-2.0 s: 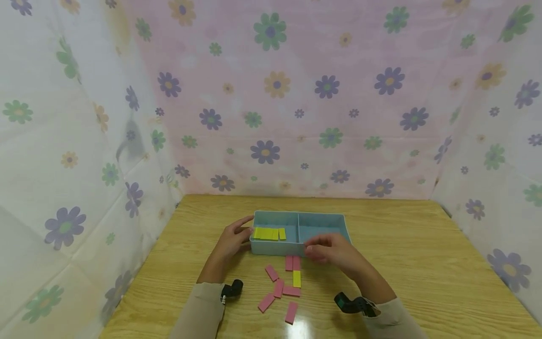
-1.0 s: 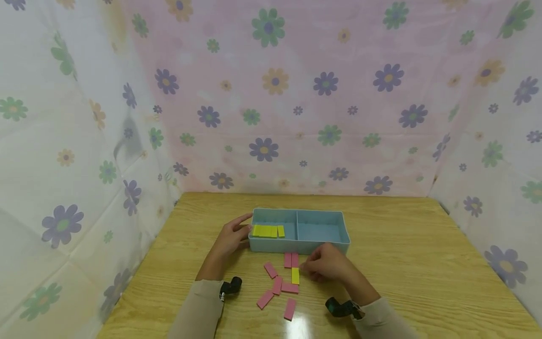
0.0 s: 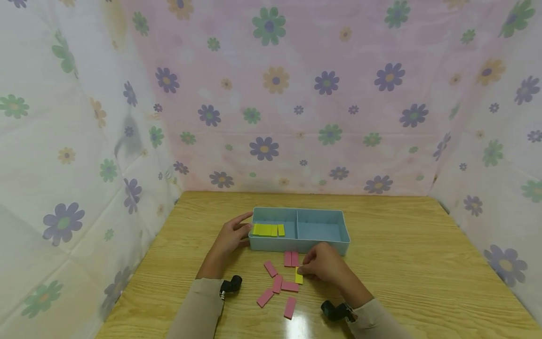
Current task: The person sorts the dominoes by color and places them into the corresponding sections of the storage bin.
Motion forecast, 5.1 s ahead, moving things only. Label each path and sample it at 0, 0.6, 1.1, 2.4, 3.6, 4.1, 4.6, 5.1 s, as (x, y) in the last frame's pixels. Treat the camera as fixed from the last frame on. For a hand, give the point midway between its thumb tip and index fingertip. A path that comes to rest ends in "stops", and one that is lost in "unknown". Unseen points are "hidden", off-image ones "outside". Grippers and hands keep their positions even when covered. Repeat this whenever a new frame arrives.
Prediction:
yellow domino: (299, 276) (308, 275) (308, 275) (305, 272) (302, 260) (298, 245) (294, 233) (291, 225)
right hand: (306, 272) (312, 271) (314, 275) (311, 275) (307, 259) (305, 243) (300, 232) (297, 222)

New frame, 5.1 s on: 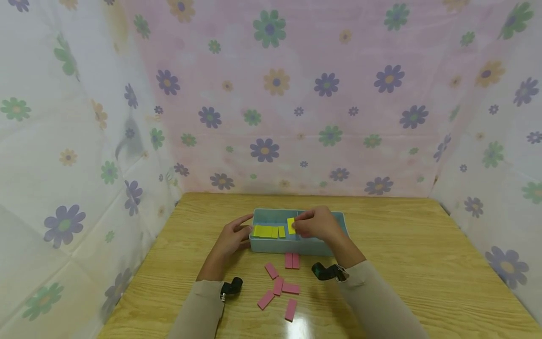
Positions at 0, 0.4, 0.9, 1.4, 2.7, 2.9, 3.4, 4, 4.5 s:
right hand: (297, 224) (296, 221) (293, 219) (293, 219) (296, 218) (296, 217) (283, 207) (276, 209) (275, 210)

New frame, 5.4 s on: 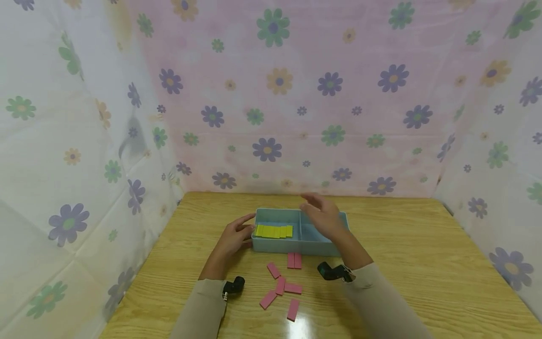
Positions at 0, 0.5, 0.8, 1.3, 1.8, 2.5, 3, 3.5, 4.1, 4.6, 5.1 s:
pink domino: (274, 270) (274, 270) (274, 270) (274, 270) (274, 270) (274, 271) (281, 268) (285, 266) (286, 267) (293, 258) (304, 241)
left hand: (259, 221) (260, 221) (259, 221) (260, 221) (259, 222) (271, 270) (284, 273) (289, 273) (290, 272) (296, 260) (310, 240)
right hand: (306, 200) (355, 207) (350, 215) (349, 221) stops

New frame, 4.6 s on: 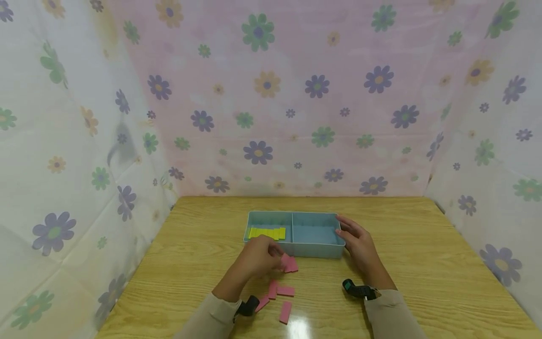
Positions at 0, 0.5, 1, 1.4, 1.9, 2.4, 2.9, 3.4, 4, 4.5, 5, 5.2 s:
pink domino: (285, 260) (295, 243) (304, 228) (313, 225) (322, 225) (329, 227) (329, 230) (330, 238) stops
left hand: (288, 262) (300, 242) (309, 227) (318, 223) (329, 223) (335, 228) (335, 230) (336, 229) (333, 216) (336, 216) stops

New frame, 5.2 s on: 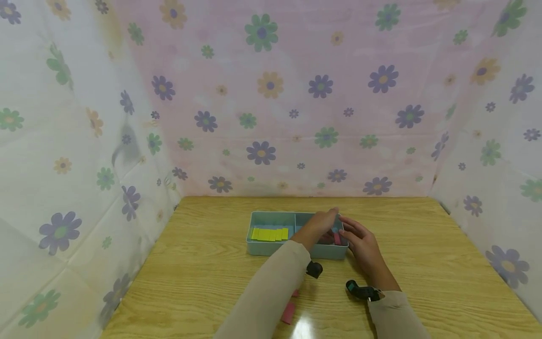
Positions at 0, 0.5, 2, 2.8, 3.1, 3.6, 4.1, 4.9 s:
left hand: (341, 215) (339, 212) (292, 254) (293, 267) (297, 269) (298, 273) (299, 273) (299, 267)

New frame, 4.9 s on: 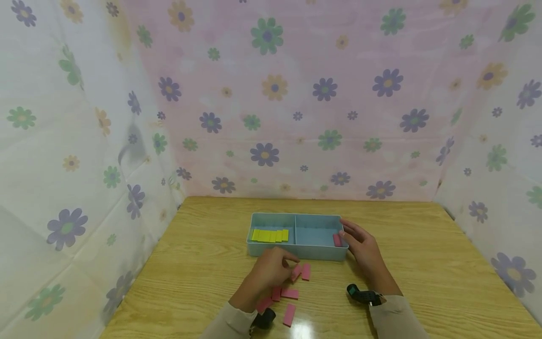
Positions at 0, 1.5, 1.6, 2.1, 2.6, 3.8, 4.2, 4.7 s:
pink domino: (296, 272) (319, 235) (321, 233) (325, 229) (330, 228) (331, 233) (329, 233) (331, 240)
left hand: (301, 269) (325, 231) (326, 230) (330, 225) (335, 225) stops

